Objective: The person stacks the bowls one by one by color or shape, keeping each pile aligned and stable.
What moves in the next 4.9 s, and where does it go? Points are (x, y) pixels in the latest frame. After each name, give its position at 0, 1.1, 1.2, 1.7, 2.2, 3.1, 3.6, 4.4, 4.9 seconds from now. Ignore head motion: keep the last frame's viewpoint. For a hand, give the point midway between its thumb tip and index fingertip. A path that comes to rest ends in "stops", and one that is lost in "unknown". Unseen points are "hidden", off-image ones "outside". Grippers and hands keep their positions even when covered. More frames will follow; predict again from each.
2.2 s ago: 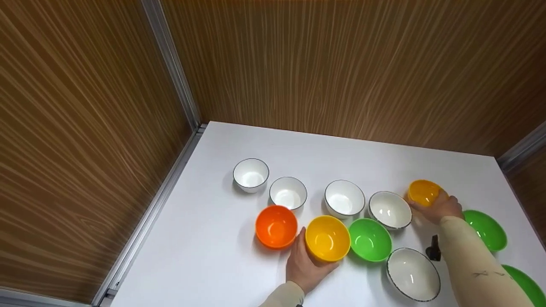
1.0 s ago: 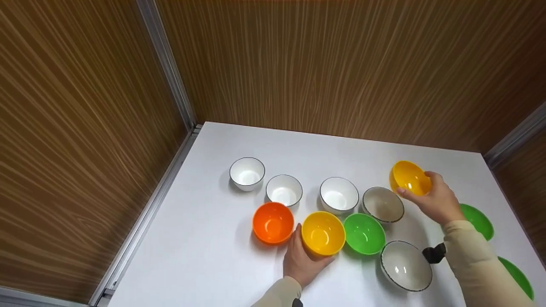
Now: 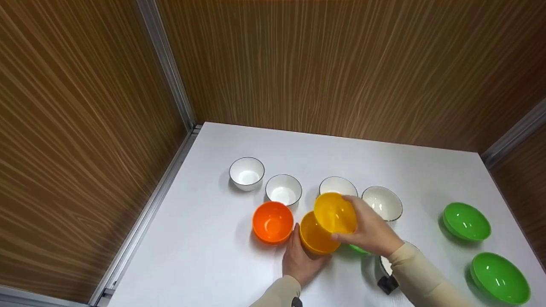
yellow plastic bowl: (335, 214) (318, 226) stops
green plastic bowl: (359, 249) (359, 249) (359, 249) (359, 249) (359, 249) (359, 249) (359, 249) (367, 235) (366, 238)
left hand: (318, 235) (317, 233) (317, 234) (316, 235) (315, 236) (312, 241) (336, 266) (355, 245) (355, 246)
right hand: (341, 213) (323, 224) (323, 224) (323, 226) (323, 226) (328, 226) (383, 223) (382, 232) (378, 233)

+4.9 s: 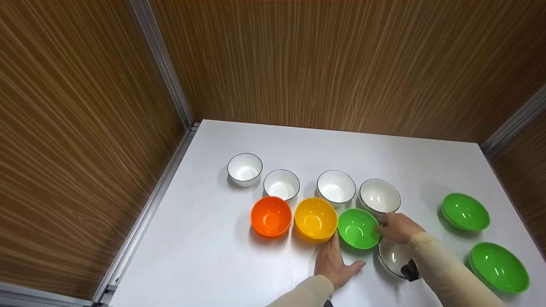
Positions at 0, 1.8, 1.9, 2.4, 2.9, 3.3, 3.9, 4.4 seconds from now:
green plastic bowl: (499, 268) (499, 268) (499, 268) (489, 260) (490, 259) (481, 242) (424, 215) hidden
right hand: (376, 225) (506, 233) (503, 236) (486, 242) (483, 249) (475, 230) (413, 206) unknown

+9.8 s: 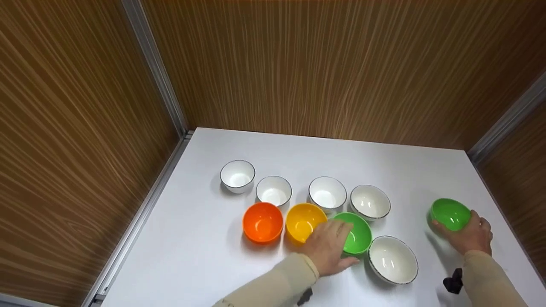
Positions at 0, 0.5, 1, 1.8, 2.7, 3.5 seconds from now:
green plastic bowl: (450, 216) (449, 216) (449, 215) (451, 215) (407, 198) hidden
left hand: (359, 239) (354, 234) (354, 231) stops
right hand: (457, 215) (456, 216) (455, 214) (458, 213) (410, 196) unknown

